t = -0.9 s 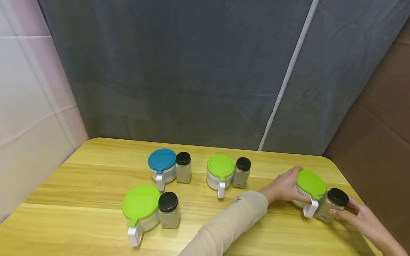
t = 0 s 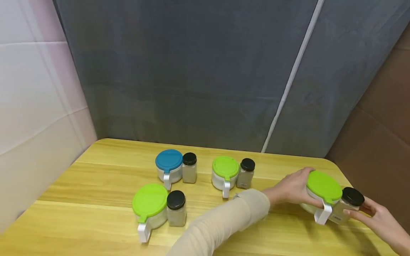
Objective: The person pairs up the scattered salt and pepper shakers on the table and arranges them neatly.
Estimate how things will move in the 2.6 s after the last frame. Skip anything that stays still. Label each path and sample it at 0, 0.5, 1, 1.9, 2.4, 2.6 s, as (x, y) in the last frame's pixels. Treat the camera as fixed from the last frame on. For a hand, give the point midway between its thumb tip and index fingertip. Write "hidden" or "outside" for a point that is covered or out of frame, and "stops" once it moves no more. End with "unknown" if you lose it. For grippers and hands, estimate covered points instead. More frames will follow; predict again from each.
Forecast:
green-lidded seasoning pot with white handle: (322, 192) (326, 198) (330, 202) (300, 222) (279, 216) (272, 210)
black-capped glass shaker: (346, 206) (354, 204) (356, 203) (341, 209) (330, 207) (327, 206)
left hand: (309, 185) (313, 190) (314, 195) (286, 212) (265, 206) (258, 201)
right hand: (335, 201) (339, 200) (340, 200) (331, 204) (323, 204) (320, 204)

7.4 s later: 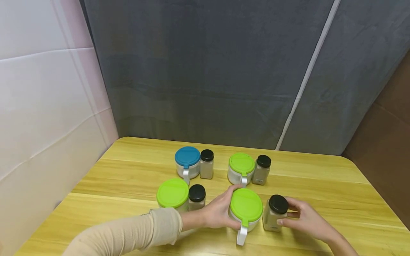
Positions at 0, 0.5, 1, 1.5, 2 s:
right hand: (266, 208) (265, 207) (261, 205) stops

